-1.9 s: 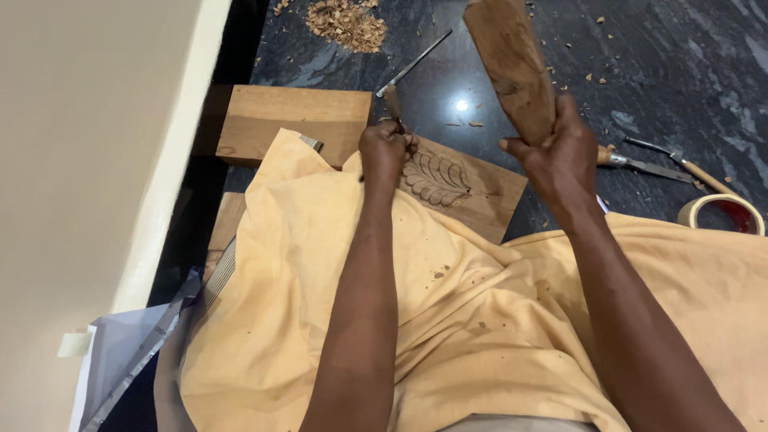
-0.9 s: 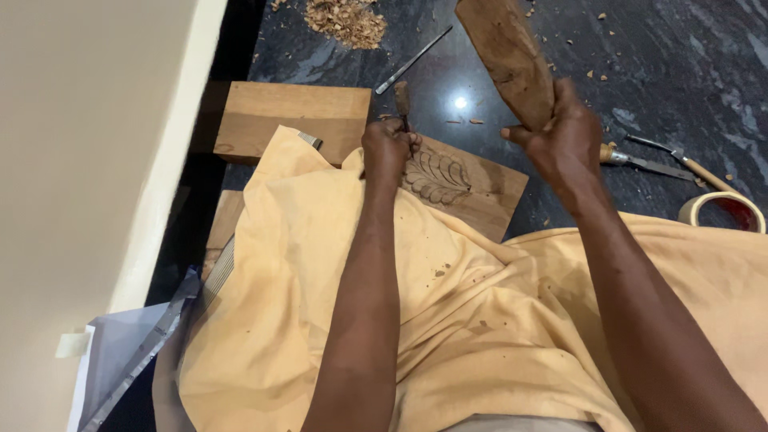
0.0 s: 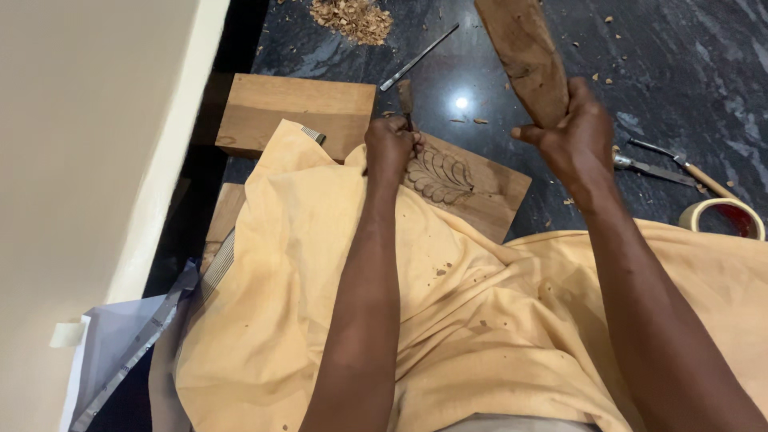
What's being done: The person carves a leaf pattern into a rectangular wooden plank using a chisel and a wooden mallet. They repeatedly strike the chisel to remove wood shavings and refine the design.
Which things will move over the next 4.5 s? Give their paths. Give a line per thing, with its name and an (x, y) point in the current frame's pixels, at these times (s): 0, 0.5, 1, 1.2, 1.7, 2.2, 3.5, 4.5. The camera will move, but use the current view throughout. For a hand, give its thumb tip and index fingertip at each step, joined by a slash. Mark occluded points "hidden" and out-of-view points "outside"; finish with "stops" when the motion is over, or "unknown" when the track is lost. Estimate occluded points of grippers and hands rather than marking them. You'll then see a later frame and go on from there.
wooden block mallet: (524, 54) (465, 83) (524, 46) (529, 38) (471, 79) (484, 51) (503, 160) (487, 51)
small carving chisel with dark wooden handle: (407, 112) (433, 125) (412, 116) (413, 114) (432, 125) (432, 122) (403, 112) (430, 122)
right hand: (514, 133)/(548, 91) (497, 127)/(522, 86) (510, 118)/(545, 81) (510, 106)/(548, 67) (504, 136)/(524, 98) (502, 125)/(530, 87) (501, 216)/(529, 188) (489, 130)/(524, 85)

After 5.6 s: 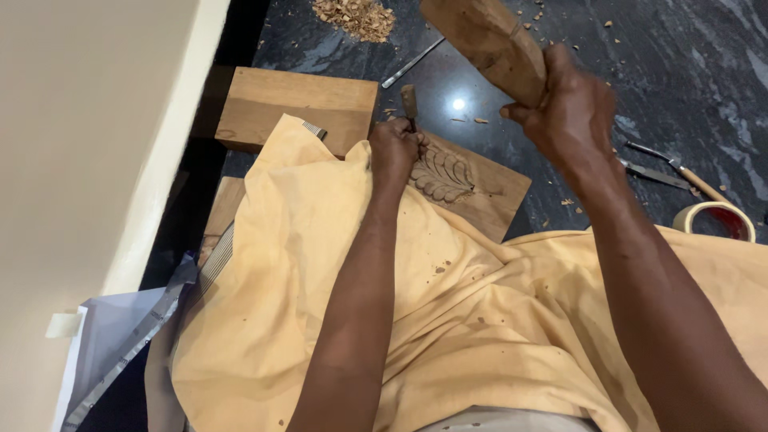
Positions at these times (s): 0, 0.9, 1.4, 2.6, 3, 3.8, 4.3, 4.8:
wooden block mallet: (487, 41) (460, 77) (512, 158) (505, 159) (509, 146) (524, 130) (502, 159) (500, 160)
small carving chisel with dark wooden handle: (412, 115) (435, 123) (396, 112) (423, 117) (436, 119) (408, 103) (392, 104) (386, 103)
left hand: (415, 134)/(423, 134) (428, 136)/(436, 133) (410, 123)/(415, 125) (424, 134)/(432, 133) (428, 137)/(437, 137) (406, 120)/(414, 117) (405, 116)/(411, 113) (399, 115)/(406, 112)
right hand: (502, 114)/(541, 70) (503, 132)/(520, 99) (505, 216)/(539, 182) (499, 214)/(529, 188) (502, 204)/(534, 172) (514, 192)/(550, 162) (499, 212)/(525, 184) (497, 214)/(525, 188)

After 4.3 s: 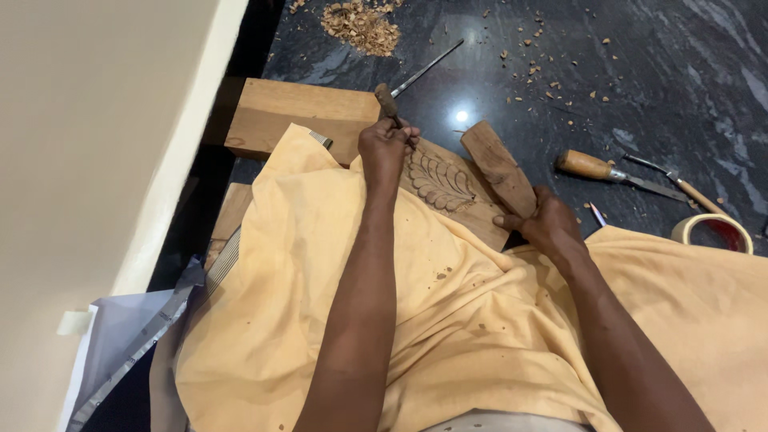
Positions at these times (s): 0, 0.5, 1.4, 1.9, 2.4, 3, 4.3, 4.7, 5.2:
wooden block mallet: (500, 170) (499, 171) (499, 172) (498, 172) (556, 112) (525, 98) (528, 151) (545, 173) (539, 170)
small carving chisel with dark wooden handle: (394, 115) (388, 114) (381, 115) (379, 120) (379, 120) (401, 104) (447, 92) (477, 87) (479, 95)
wooden plank with carved leaf pattern: (456, 188) (456, 188) (456, 188) (456, 188) (467, 166) (448, 145) (465, 164) stops
left hand: (406, 128)/(412, 124) (400, 126)/(407, 123) (396, 125)/(400, 122) (392, 130)/(397, 124) (391, 132)/(395, 127) (400, 119)/(397, 116) (454, 107)/(458, 105) (470, 103)/(475, 103) (474, 111)/(476, 112)
right hand: (497, 222)/(523, 195) (495, 224)/(523, 199) (495, 224)/(525, 196) (495, 224)/(522, 197) (540, 169)/(580, 153) (498, 146)/(529, 137) (507, 198)/(525, 183) (525, 223)/(540, 213) (517, 218)/(536, 204)

